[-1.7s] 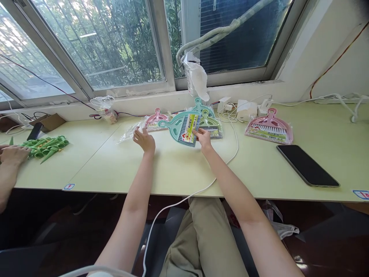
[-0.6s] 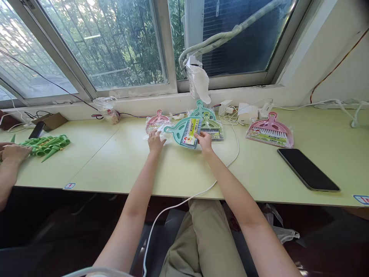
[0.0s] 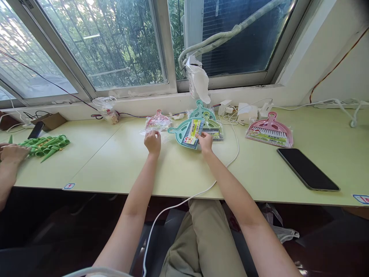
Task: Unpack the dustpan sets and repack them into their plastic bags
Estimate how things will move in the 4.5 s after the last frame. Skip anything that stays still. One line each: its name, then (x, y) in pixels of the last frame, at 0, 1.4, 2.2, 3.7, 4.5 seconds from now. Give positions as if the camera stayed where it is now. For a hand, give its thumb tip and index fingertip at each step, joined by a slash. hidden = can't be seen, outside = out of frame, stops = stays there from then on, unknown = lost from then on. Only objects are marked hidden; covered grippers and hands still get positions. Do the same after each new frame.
teal dustpan and brush set: (189, 132) (183, 131) (179, 131) (182, 135) (180, 134)
clear plastic bag: (157, 128) (167, 124) (165, 128) (170, 131) (169, 133)
left hand: (157, 133)/(159, 133) (164, 130)/(161, 128) (164, 133)/(162, 127) (168, 136)/(168, 134) (164, 134)/(164, 132)
right hand: (195, 133)/(196, 133) (191, 132)/(193, 132) (188, 132)/(189, 131) (190, 132)/(196, 125) (187, 131)/(190, 133)

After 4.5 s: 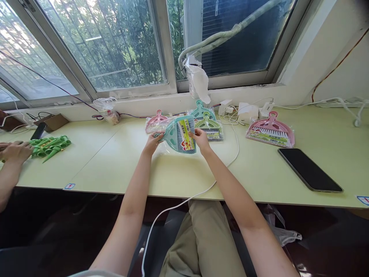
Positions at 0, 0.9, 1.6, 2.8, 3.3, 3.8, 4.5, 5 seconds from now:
teal dustpan and brush set: (179, 135) (181, 135) (179, 134) (187, 125) (185, 125) (183, 124) (190, 126) (188, 126)
clear plastic bag: (168, 133) (170, 130) (169, 129) (182, 119) (179, 120) (177, 123) (184, 123) (185, 120)
left hand: (163, 134)/(163, 133) (161, 127)/(161, 125) (132, 126)/(143, 124) (190, 137)/(176, 126) (181, 136)/(176, 128) (179, 136)/(181, 130) (183, 139)/(183, 132) (181, 138)/(181, 132)
right hand: (186, 131)/(189, 133) (188, 132)/(190, 133) (188, 132)/(191, 132) (196, 130)/(200, 132) (196, 128)/(197, 130) (189, 128)/(187, 124) (201, 128)/(205, 125) (199, 129)/(201, 135)

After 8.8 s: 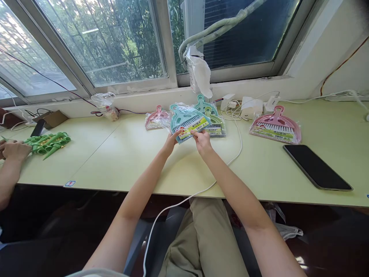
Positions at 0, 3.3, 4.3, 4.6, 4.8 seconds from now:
teal dustpan and brush set: (187, 122) (177, 124) (187, 118) stops
clear plastic bag: (186, 119) (174, 117) (185, 113) stops
right hand: (190, 131)/(197, 126) (183, 132)/(188, 127) (191, 128)/(195, 125) (199, 124)/(200, 124) (200, 124)/(201, 124)

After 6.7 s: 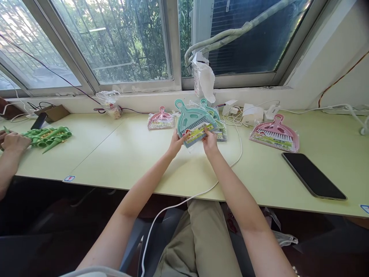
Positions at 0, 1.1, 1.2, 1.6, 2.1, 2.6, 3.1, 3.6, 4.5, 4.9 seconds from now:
teal dustpan and brush set: (194, 124) (191, 122) (191, 122) (191, 122) (197, 119) (193, 123) (194, 122) (180, 121) (179, 127) (181, 130)
clear plastic bag: (194, 122) (191, 121) (191, 121) (191, 122) (197, 119) (193, 123) (194, 122) (181, 121) (179, 127) (181, 130)
left hand: (190, 133)/(185, 126) (186, 132)/(181, 124) (187, 133)/(181, 124) (187, 133)/(181, 126) (190, 132)/(191, 131) (192, 135)/(185, 129) (192, 135)/(185, 128) (178, 130)/(174, 125) (169, 134)/(169, 135) (174, 139)/(171, 138)
right hand: (205, 126)/(206, 127) (195, 131)/(200, 123) (195, 132)/(200, 124) (195, 131)/(201, 125) (200, 129)/(207, 121) (198, 131)/(203, 124) (199, 131)/(203, 127) (210, 125)/(207, 122) (193, 132)/(188, 132) (195, 131)/(191, 133)

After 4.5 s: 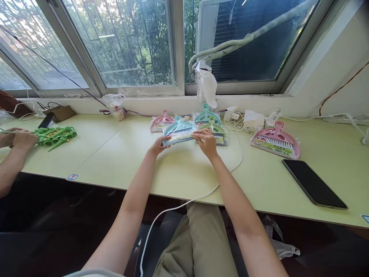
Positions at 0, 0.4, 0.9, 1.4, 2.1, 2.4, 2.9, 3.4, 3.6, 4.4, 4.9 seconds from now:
teal dustpan and brush set: (181, 131) (183, 133) (184, 132) (187, 130) (187, 133) (188, 131) (190, 127) (192, 125) (189, 123) stops
clear plastic bag: (181, 131) (183, 133) (184, 132) (187, 130) (187, 133) (188, 131) (190, 127) (192, 125) (189, 123) stops
left hand: (171, 137)/(171, 138) (176, 142)/(173, 141) (179, 145)/(177, 141) (183, 145)/(181, 139) (184, 146)/(181, 134) (186, 145)/(180, 131) (179, 132)/(174, 122) (182, 132)/(183, 132) (177, 130)/(178, 127) (173, 131)/(172, 132) (184, 135)/(172, 131)
right hand: (194, 136)/(190, 136) (197, 135)/(192, 136) (198, 134)/(195, 134) (201, 133)/(198, 132) (199, 134)/(197, 135) (201, 135)/(204, 127) (203, 134)/(203, 133) (204, 133)/(205, 130) (201, 132)/(202, 129) stops

